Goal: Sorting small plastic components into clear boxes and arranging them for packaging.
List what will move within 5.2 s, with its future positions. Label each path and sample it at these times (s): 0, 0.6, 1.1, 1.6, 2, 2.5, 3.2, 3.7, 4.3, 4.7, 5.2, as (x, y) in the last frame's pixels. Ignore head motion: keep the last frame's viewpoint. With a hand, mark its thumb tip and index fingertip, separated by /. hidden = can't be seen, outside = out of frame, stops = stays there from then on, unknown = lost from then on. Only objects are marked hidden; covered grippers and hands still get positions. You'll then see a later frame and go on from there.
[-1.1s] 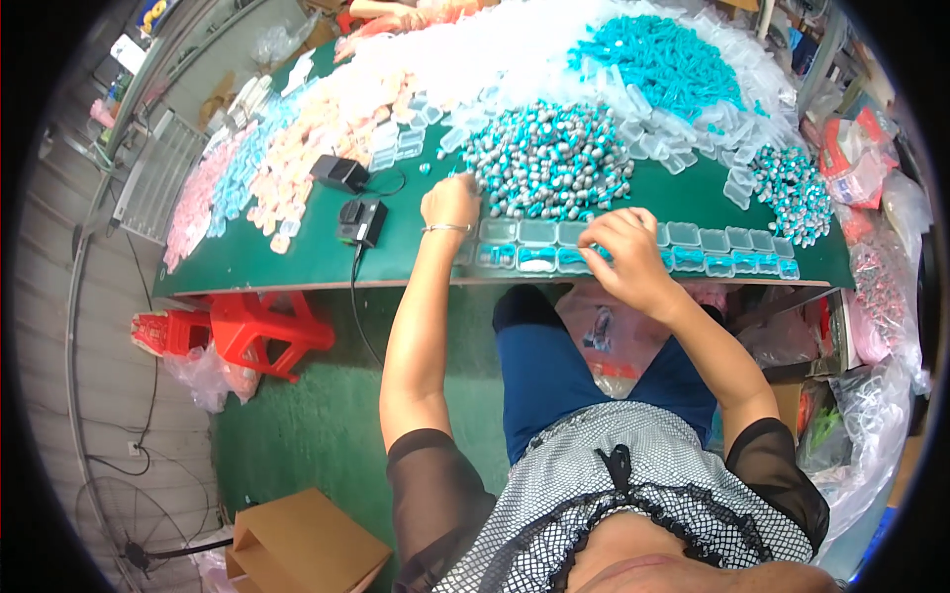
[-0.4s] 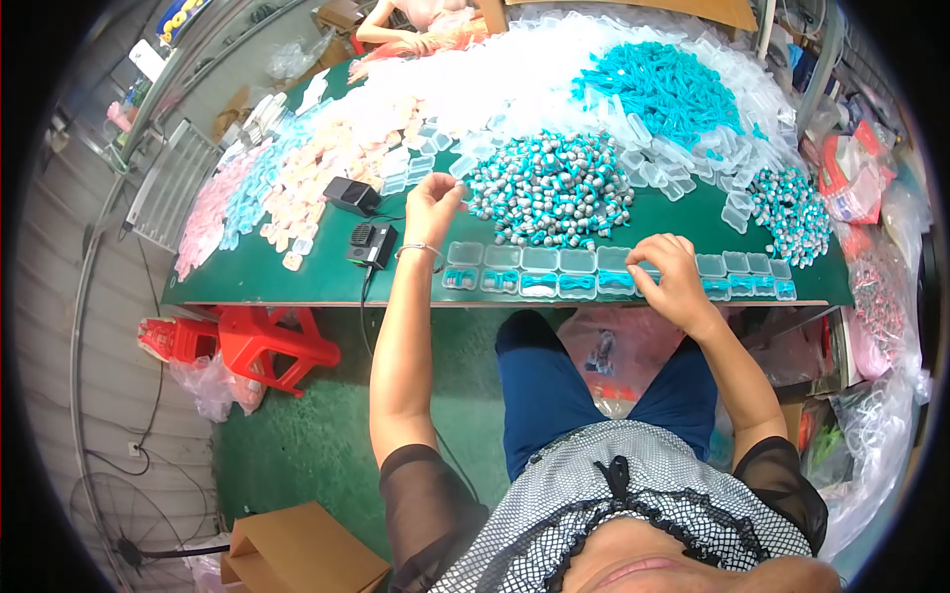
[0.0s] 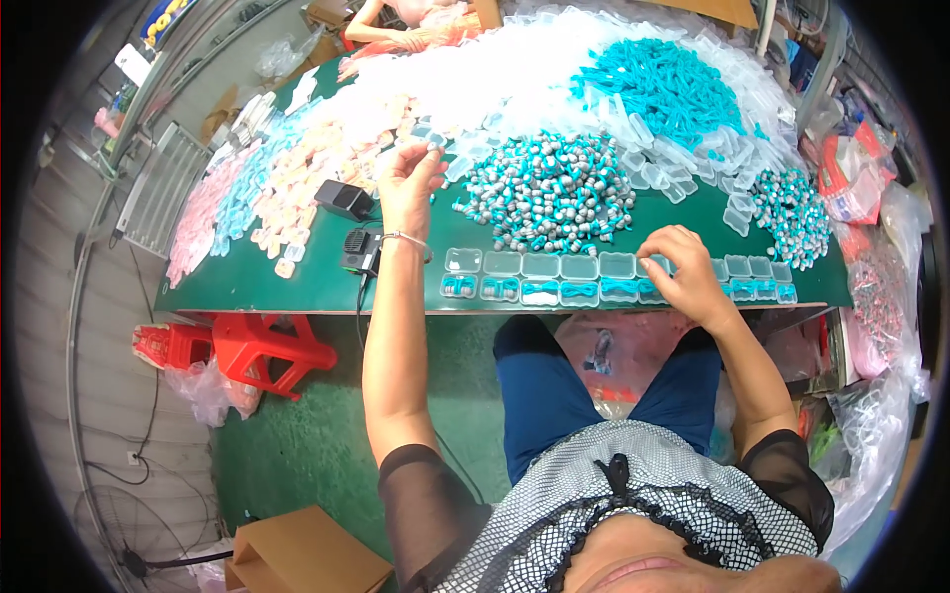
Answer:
small teal and gray earplug: (433, 147) (418, 122) (381, 196) (314, 257) (322, 266) (307, 236) (357, 110) (377, 141) (393, 166) (411, 184) (428, 186)
small clear plastic box: hidden hidden hidden hidden hidden hidden (411, 82) (405, 113) (412, 129) (398, 147) (391, 168)
left hand: (435, 153)/(426, 146) (411, 128)/(405, 119) (379, 195)/(377, 192) (312, 260)/(310, 257) (322, 267)/(319, 265) (308, 238)/(306, 238) (354, 110)/(351, 115) (372, 142)/(373, 146) (387, 167)/(385, 169) (407, 187)/(405, 188) (424, 190)/(420, 186)
right hand: (647, 263)/(647, 258) (658, 257)/(659, 250) (651, 257)/(648, 250) (375, 244)/(365, 237) (314, 249)/(285, 246) (332, 149)/(339, 132) (392, 76)/(406, 77) (392, 111)/(405, 110) (405, 132)/(416, 124) (394, 155)/(403, 143) (388, 186)/(385, 163)

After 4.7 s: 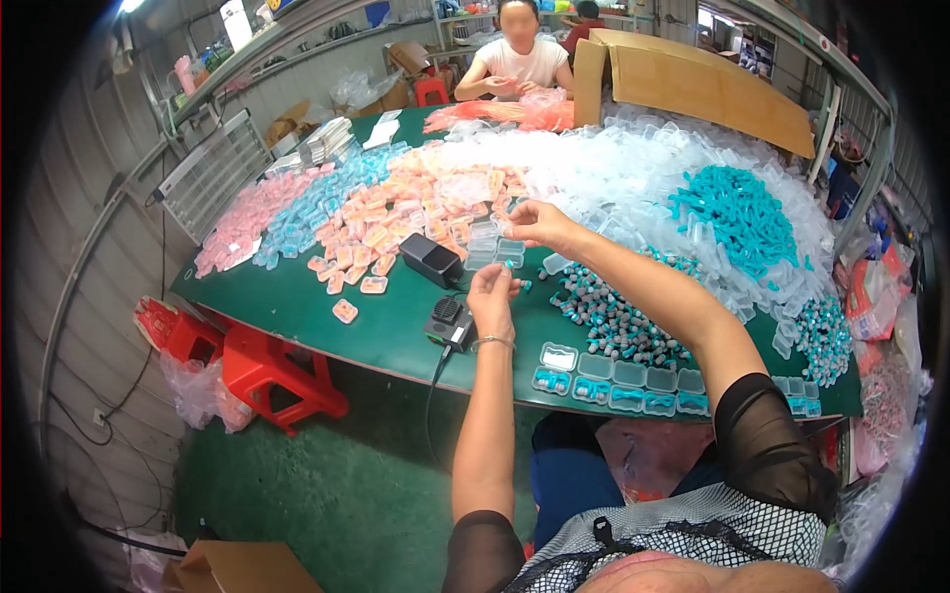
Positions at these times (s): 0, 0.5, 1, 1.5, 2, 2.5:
small teal and gray earplug: (508, 265) (522, 272) (542, 271) (532, 279) (522, 283) (533, 279)
small clear plastic box: (502, 224) (489, 243) (404, 305) (396, 308) (394, 307) (403, 301)
left hand: (505, 268)/(500, 267) (519, 275)/(513, 270) (538, 276)/(532, 270) (530, 281)/(525, 277) (520, 285)/(515, 279) (530, 279)/(525, 277)
right hand: (503, 232)/(509, 222) (488, 261)/(487, 236) (407, 319)/(398, 296) (398, 315)/(397, 290) (403, 309)/(393, 299) (512, 219)/(505, 209)

